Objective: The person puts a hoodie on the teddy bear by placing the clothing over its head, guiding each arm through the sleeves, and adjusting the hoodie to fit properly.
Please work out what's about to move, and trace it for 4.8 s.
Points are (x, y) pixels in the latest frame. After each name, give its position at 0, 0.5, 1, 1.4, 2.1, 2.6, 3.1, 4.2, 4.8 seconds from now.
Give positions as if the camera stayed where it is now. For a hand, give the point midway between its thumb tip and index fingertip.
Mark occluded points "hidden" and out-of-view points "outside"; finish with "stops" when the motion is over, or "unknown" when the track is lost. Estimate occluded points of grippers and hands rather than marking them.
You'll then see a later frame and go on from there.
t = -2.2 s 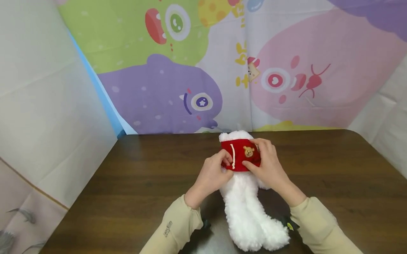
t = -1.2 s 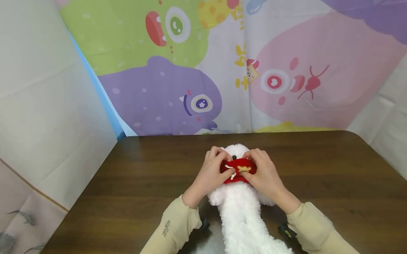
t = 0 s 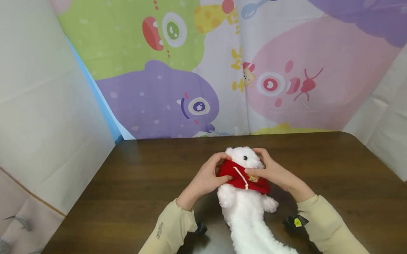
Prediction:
white teddy bear: (245, 200) (248, 199) (249, 193) (240, 195) (234, 188) (231, 186) (232, 181) (232, 180) (233, 176)
small red hoodie: (243, 177) (246, 177) (250, 175) (242, 179) (236, 170) (230, 167) (231, 163) (236, 162) (237, 158)
left hand: (228, 166) (232, 161) (232, 166) (228, 163) (220, 163) (216, 165) (216, 168) (215, 170) (216, 166)
right hand: (245, 158) (247, 154) (252, 144) (242, 152) (245, 170) (243, 170) (239, 172) (238, 171) (240, 166)

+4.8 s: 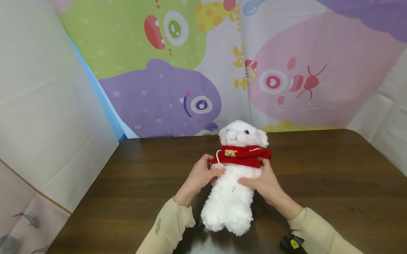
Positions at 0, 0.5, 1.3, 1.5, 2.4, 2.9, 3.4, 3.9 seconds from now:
white teddy bear: (236, 174) (237, 174) (240, 169) (236, 170) (222, 159) (225, 161) (241, 167) (241, 166)
small red hoodie: (240, 156) (240, 157) (239, 151) (236, 151) (221, 146) (225, 151) (240, 156) (241, 156)
right hand: (243, 164) (244, 163) (245, 158) (246, 156) (240, 170) (241, 158) (245, 155) (250, 154)

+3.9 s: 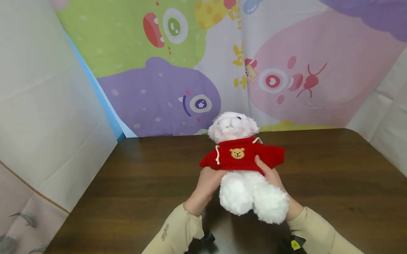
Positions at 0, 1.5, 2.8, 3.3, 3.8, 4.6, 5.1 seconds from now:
white teddy bear: (240, 165) (234, 164) (237, 172) (240, 178) (243, 179) stops
small red hoodie: (240, 155) (235, 157) (235, 163) (237, 170) (242, 169) (243, 170) (244, 172)
left hand: (228, 162) (224, 157) (223, 160) (223, 168) (216, 163) (217, 171) (221, 175)
right hand: (250, 154) (243, 159) (251, 159) (238, 158) (222, 169) (228, 171) (229, 172)

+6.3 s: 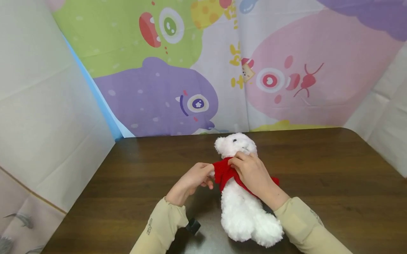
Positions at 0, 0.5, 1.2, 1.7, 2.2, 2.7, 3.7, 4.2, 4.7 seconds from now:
white teddy bear: (238, 185) (228, 185) (226, 186) (226, 186) (222, 190) stops
small red hoodie: (234, 174) (228, 173) (225, 175) (227, 175) (223, 180) (227, 184) (226, 178) stops
left hand: (214, 171) (204, 162) (203, 161) (206, 160) (204, 164) (205, 173) (211, 175) (238, 168) (233, 166)
right hand: (226, 164) (227, 163) (220, 172) (212, 180) (213, 184) (253, 179) (244, 172) (247, 165) (244, 166)

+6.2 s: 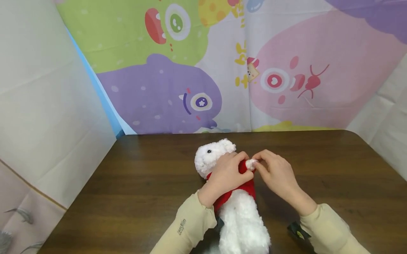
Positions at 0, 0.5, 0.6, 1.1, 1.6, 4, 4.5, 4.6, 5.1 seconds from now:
white teddy bear: (232, 193) (238, 193) (241, 193) (242, 188) (245, 179) (235, 171) (235, 174) stops
small red hoodie: (232, 184) (236, 186) (237, 186) (242, 175) (244, 166) (233, 162) (233, 166) stops
left hand: (244, 166) (243, 164) (242, 167) (229, 183) (223, 169) (213, 166) (216, 168) (215, 169) (213, 167)
right hand: (249, 161) (254, 158) (256, 158) (247, 161) (246, 170) (247, 171) (244, 171) (244, 170) (243, 164)

